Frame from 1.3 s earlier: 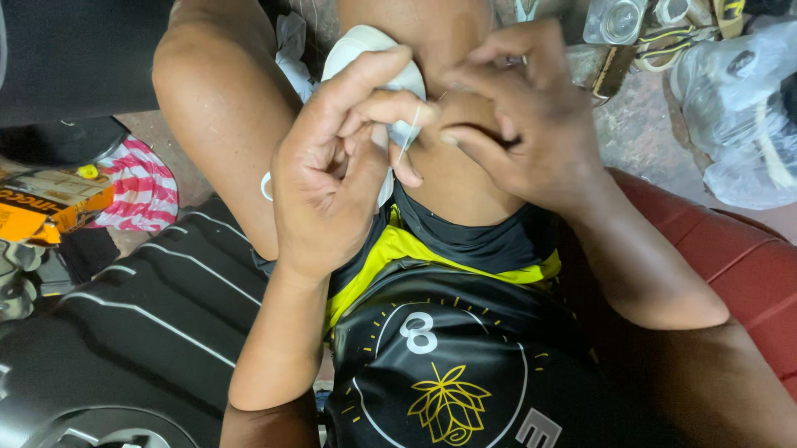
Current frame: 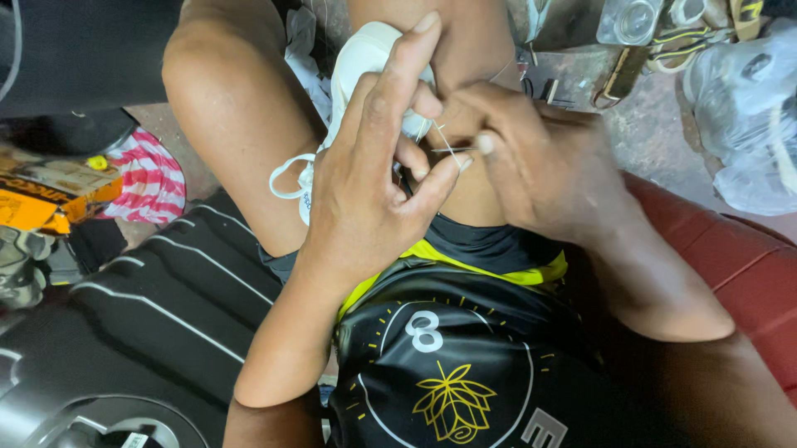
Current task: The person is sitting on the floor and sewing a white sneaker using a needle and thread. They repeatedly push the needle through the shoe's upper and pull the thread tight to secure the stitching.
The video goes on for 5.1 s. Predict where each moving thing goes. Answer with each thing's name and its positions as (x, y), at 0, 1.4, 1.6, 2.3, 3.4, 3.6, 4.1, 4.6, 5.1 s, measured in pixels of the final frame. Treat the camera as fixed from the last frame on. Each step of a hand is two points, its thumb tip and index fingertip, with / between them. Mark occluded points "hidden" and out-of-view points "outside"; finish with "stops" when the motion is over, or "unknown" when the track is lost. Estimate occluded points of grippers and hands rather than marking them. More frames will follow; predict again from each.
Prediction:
white lace-up sneaker: (359, 93) (376, 116) (379, 114) (363, 136) (365, 120) (364, 123) (355, 130) stops
wooden-handled stitching awl: (463, 148) (519, 75) (522, 66) (481, 78) (457, 108) (458, 112) (466, 92) (490, 87) (498, 78)
white sewing thread: (446, 142) (312, 213) (305, 207) (327, 273) hidden hidden hidden (418, 97) (423, 92)
left hand: (455, 160)/(422, 39) (266, 278)/(251, 272) (295, 236)/(258, 221) (299, 279)/(304, 306) (354, 174)/(365, 163) (354, 178)/(357, 153) (337, 168)/(333, 143) (324, 202)/(334, 144) (326, 206)/(332, 172)
right hand: (488, 133)/(482, 90) (433, 96)/(470, 7) (439, 90)/outside (408, 117)/(442, 22) (390, 131)/(412, 40) (387, 137)/(407, 28) (408, 152)/(431, 25) (434, 102)/(455, 92) (437, 83)/(459, 92)

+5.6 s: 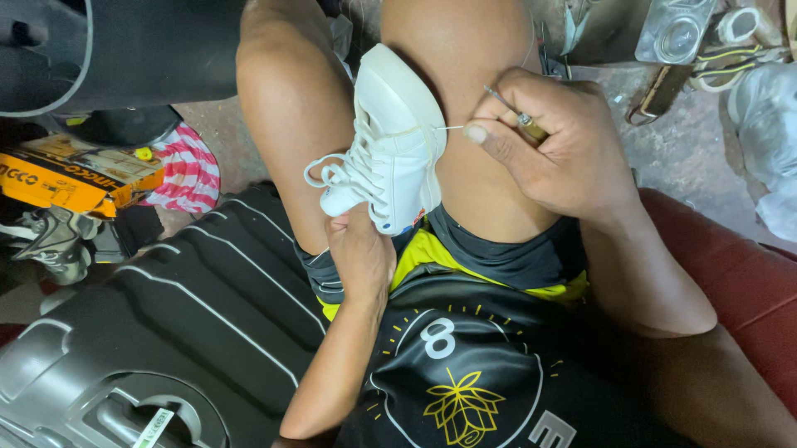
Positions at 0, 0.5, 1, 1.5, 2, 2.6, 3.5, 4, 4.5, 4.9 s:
white lace-up sneaker: (391, 144) (392, 145) (394, 160) (396, 143) (390, 186) (394, 209) (400, 214) (392, 207) (398, 198) (388, 175)
wooden-handled stitching awl: (526, 121) (553, 96) (491, 75) (492, 117) (644, 84) outside hidden hidden hidden hidden
white sewing thread: (451, 127) (473, 114) outside (464, 9) (522, 96) (546, 135) hidden hidden hidden hidden
left hand: (367, 193)/(373, 175) (377, 194)/(377, 160) (386, 193)/(387, 160) (340, 226)/(372, 155) (312, 211)/(374, 173) (312, 219)/(359, 190) (324, 222)/(367, 187) (312, 237)/(365, 185) (288, 200)/(382, 151) (277, 174)/(395, 120)
right hand: (469, 128)/(490, 128) (504, 108)/(520, 121) (449, 69)/(463, 97) (491, 49)/(490, 81) (682, 7)/(662, 33) outside (432, 97)/(397, 107) (417, 116)/(376, 115) (426, 112)/(383, 112) (397, 91)/(377, 93)

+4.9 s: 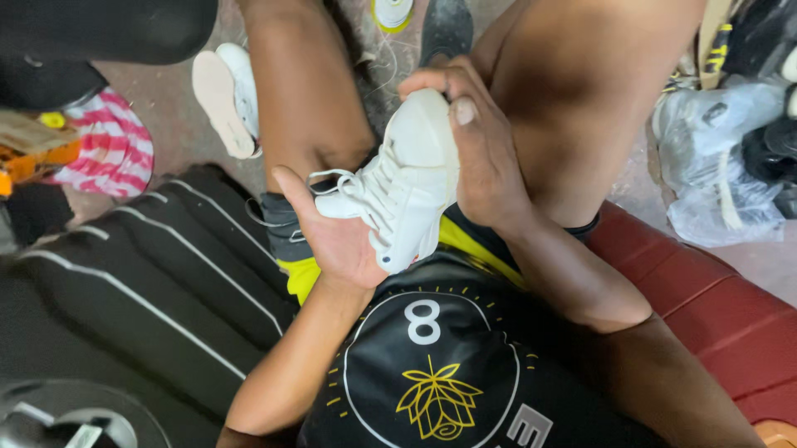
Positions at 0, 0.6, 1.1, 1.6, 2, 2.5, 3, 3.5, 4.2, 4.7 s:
white lace-up sneaker: (408, 182) (404, 172) (408, 159) (405, 166) (409, 167) (403, 170) (404, 170) (408, 176) (417, 179) (440, 173)
wooden-handled stitching awl: hidden (464, 110) (468, 120) (472, 128) (474, 128) (473, 123) (492, 132) (501, 146) (504, 153) (550, 153)
left hand: (275, 167)/(410, 129) (261, 158)/(405, 127) (278, 134)/(388, 101) (283, 139)/(403, 113) (283, 139)/(406, 111) (276, 157)/(400, 130) (276, 196)/(394, 149) (301, 244)/(376, 175) (372, 265)/(415, 191) (369, 230)/(421, 216)
right hand: (462, 102)/(414, 99) (467, 79)/(435, 57) (505, 143)/(497, 123) (488, 143)/(483, 121) (495, 143)/(486, 121) (497, 144)/(487, 119) (520, 151)/(508, 122) (535, 163)/(513, 139) (520, 164)/(517, 157) (518, 151)/(526, 143)

